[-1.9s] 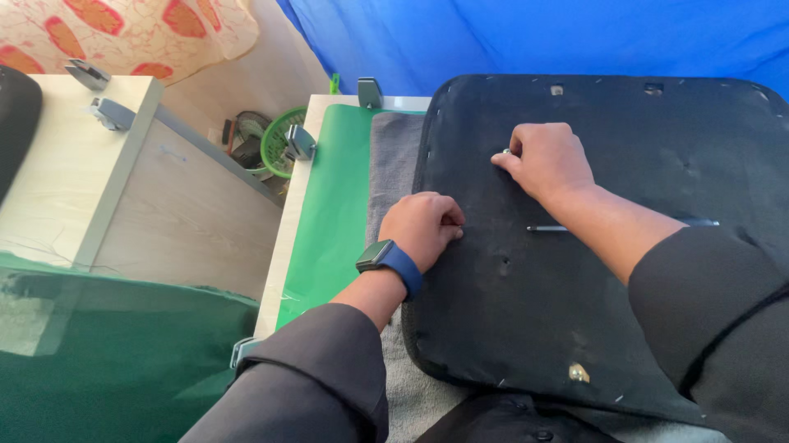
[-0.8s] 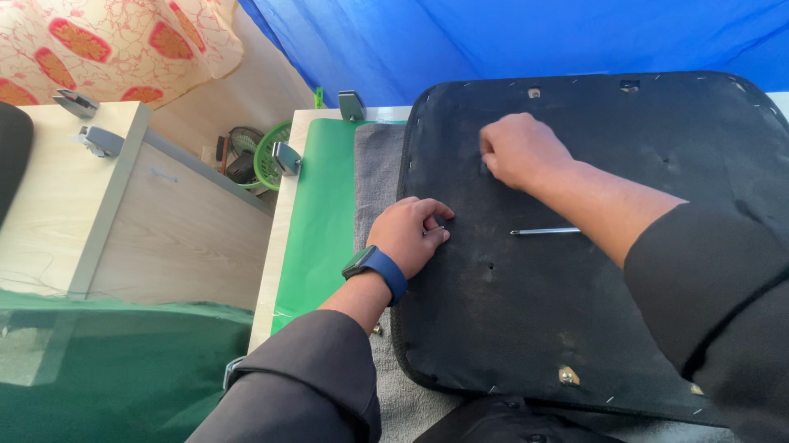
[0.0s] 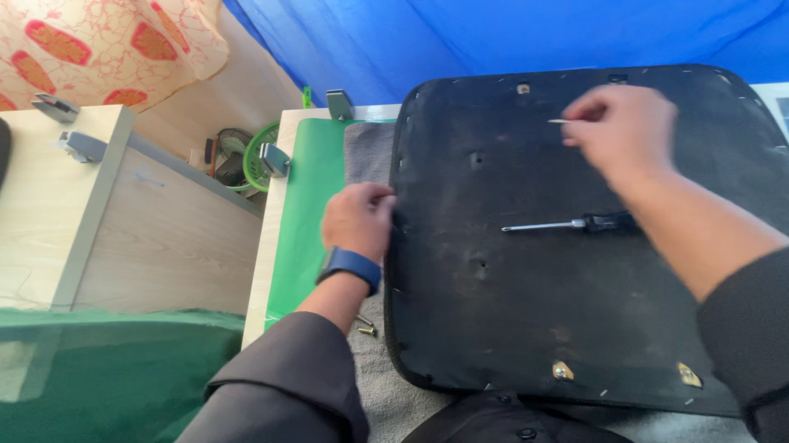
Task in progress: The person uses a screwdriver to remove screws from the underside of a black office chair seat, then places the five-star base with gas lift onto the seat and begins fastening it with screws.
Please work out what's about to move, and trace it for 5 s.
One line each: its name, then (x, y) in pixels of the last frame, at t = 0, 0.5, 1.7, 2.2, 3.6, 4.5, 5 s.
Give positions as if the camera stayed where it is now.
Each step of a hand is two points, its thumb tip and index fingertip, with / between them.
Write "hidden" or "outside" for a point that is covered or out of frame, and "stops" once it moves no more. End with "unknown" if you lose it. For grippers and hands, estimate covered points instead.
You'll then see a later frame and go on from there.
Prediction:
five-star chair base with gas lift and mounting plate: hidden hidden outside outside (599, 66) (610, 65) (594, 52)
black-handled screwdriver: (579, 224) (579, 224) (579, 224) (579, 224) (579, 224) (588, 231) (778, 219)
silver screw: (558, 121) outside hidden (779, 255) (779, 255) (779, 255) hidden
left hand: (389, 200)/(386, 196) (418, 198)/(413, 190) outside outside (363, 28)/(358, 36) (479, 186)/(470, 121) (521, 132)/(495, 85)
right hand: (572, 126)/(572, 115) outside outside outside (593, 5)/(613, 1) (619, 244)/(624, 210) (747, 259)/(782, 246)

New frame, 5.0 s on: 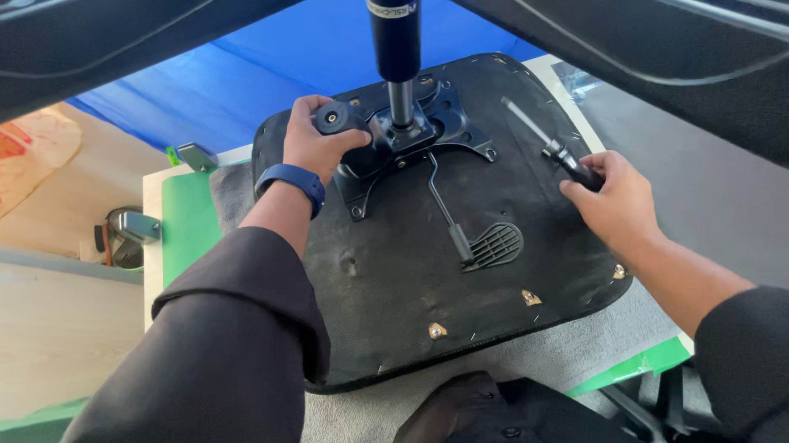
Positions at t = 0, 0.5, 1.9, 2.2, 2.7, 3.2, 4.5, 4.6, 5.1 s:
five-star chair base with gas lift and mounting plate: (397, 55) (412, 75) (440, 81) (443, 88) (438, 90) (436, 95) (416, 89) stops
black-handled screwdriver: (555, 148) (545, 132) (503, 138) (504, 140) (498, 149) (499, 154) (396, 189) (395, 186) (387, 189)
left hand: (368, 135)/(334, 100) (370, 170)/(346, 132) (360, 247)/(358, 215) (355, 247)/(361, 216) (358, 246)/(361, 217) (354, 250)/(360, 216) stops
right hand: (569, 187)/(587, 169) (529, 164)/(541, 161) (528, 172)/(535, 159) (535, 181)/(538, 168) (530, 185)/(535, 174) (531, 192)/(533, 184) (461, 214)/(469, 201) (461, 216)/(468, 202) (454, 212)/(463, 200)

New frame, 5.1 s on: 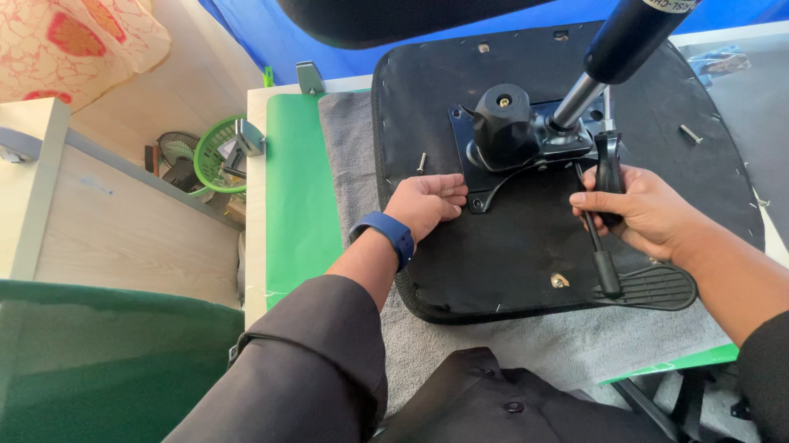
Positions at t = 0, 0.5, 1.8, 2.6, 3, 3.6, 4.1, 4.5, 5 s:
five-star chair base with gas lift and mounting plate: (623, 52) (600, 63) (650, 26) stops
black-handled screwdriver: (609, 151) (641, 140) (652, 143) (534, 145) (529, 140) (504, 127) (485, 113) (487, 117) (492, 140)
silver screw: hidden (357, 191) (456, 194) (450, 209) (453, 206) (455, 207) (455, 205) (455, 217) (455, 217)
left hand: (453, 213)/(461, 178) (347, 188)/(354, 171) (462, 194)/(463, 185) (453, 210)/(455, 200) (455, 206)/(457, 197) (455, 206)/(460, 196) (462, 199)/(465, 191) (469, 195)/(471, 187) (475, 199)/(480, 189)
right hand: (578, 199)/(590, 188) (616, 167)/(620, 182) (670, 156)/(700, 131) (536, 139)/(552, 110) (525, 140)/(541, 109) (490, 137)/(521, 98) (477, 138)/(477, 76) (471, 138)/(480, 76) (487, 139)/(464, 94)

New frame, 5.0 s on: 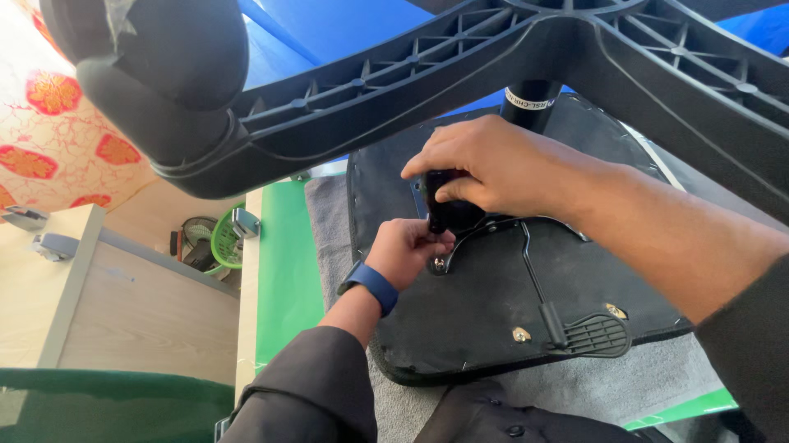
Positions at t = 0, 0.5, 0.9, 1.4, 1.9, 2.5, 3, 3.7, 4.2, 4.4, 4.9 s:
black-handled screwdriver: (435, 203) (439, 201) (440, 205) (430, 207) (430, 210) (446, 206) (440, 202) (442, 190) (449, 195) (448, 194) (456, 197)
left hand: (448, 247)/(451, 237) (451, 244)/(434, 218) (449, 242)/(431, 223) (447, 238)/(444, 218) (449, 237)/(450, 216) (453, 244)/(437, 212) (446, 233)/(433, 213) (453, 241)/(432, 220) (446, 237)/(430, 231) (454, 247)/(429, 225) (453, 238)/(439, 224)
right hand: (429, 204)/(408, 168) (424, 203)/(448, 165) (428, 195)/(455, 158) (415, 194)/(429, 154) (410, 202)/(431, 163) (428, 197)/(456, 166) (424, 185)/(442, 154) (439, 184)/(437, 151) (436, 187)/(448, 159) (432, 189)/(451, 160) (440, 190)/(444, 153)

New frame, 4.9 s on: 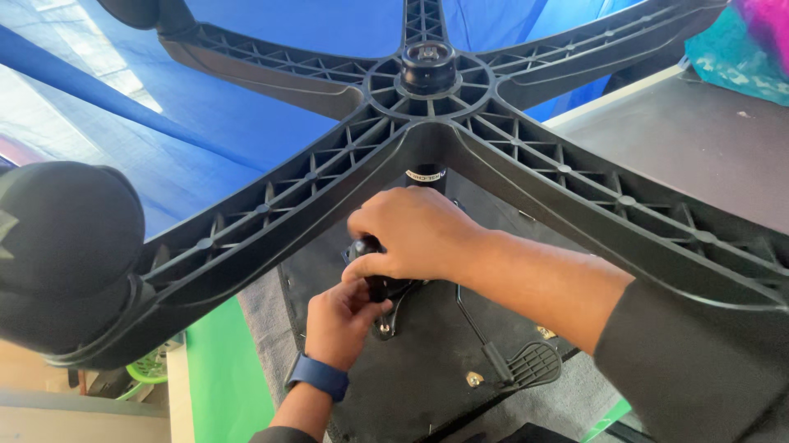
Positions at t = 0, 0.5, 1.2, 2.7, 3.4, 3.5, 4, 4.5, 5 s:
black-handled screwdriver: (372, 277) (368, 275) (372, 269) (364, 262) (348, 280) (358, 280) (362, 266) (355, 279) (351, 292)
silver screw: (385, 327) (385, 327) (385, 327) (385, 327) (370, 323) (368, 323) (366, 339) stops
left hand: (386, 302)/(370, 291) (380, 304)/(384, 285) (388, 303)/(368, 283) (381, 290)/(381, 270) (376, 330)/(371, 316) (370, 320)/(372, 312) (283, 351)/(283, 337) (265, 416)/(268, 393) outside/(275, 422)
right hand: (356, 275)/(352, 237) (358, 273)/(340, 248) (362, 274)/(381, 242) (363, 271)/(377, 241) (351, 278)/(353, 246) (359, 269)/(363, 234) (377, 242)/(377, 218) (367, 253)/(365, 236) (361, 263)/(359, 247)

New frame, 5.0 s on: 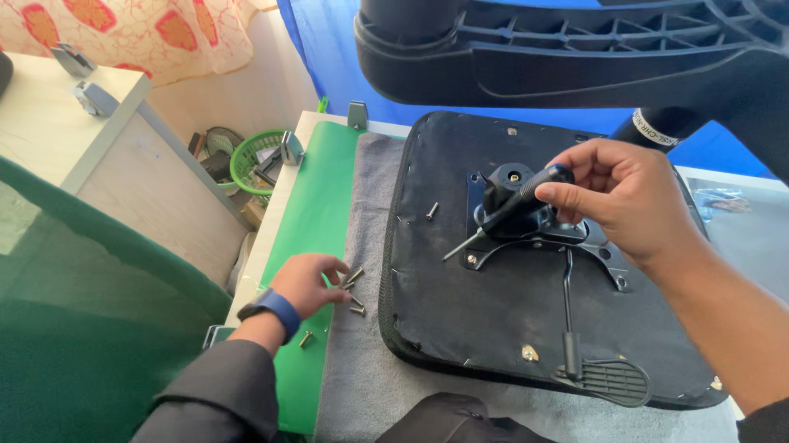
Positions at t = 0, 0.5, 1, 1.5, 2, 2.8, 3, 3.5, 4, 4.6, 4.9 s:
black-handled screwdriver: (508, 212) (561, 217) (642, 247) (773, 219) (758, 227) (753, 222) (754, 222) (751, 237) (740, 246) (725, 238) (698, 228)
silver screw: (348, 285) (343, 280) (418, 269) (573, 295) (594, 291) (624, 284) (629, 285) (639, 286) stops
left hand: (344, 295)/(344, 274) (340, 287)/(339, 276) (396, 261)/(398, 251) (529, 281)/(526, 272) (583, 274)/(584, 270) (583, 276)/(581, 272) (588, 281)/(585, 269) stops
right hand: (542, 192)/(545, 178) (612, 199)/(620, 183) (707, 209)/(707, 196) (788, 185)/(778, 168) outside (786, 200)/outside outside (774, 219)/(786, 199) (756, 233)/(759, 203) (740, 219)/(751, 190) (694, 206)/(721, 172)

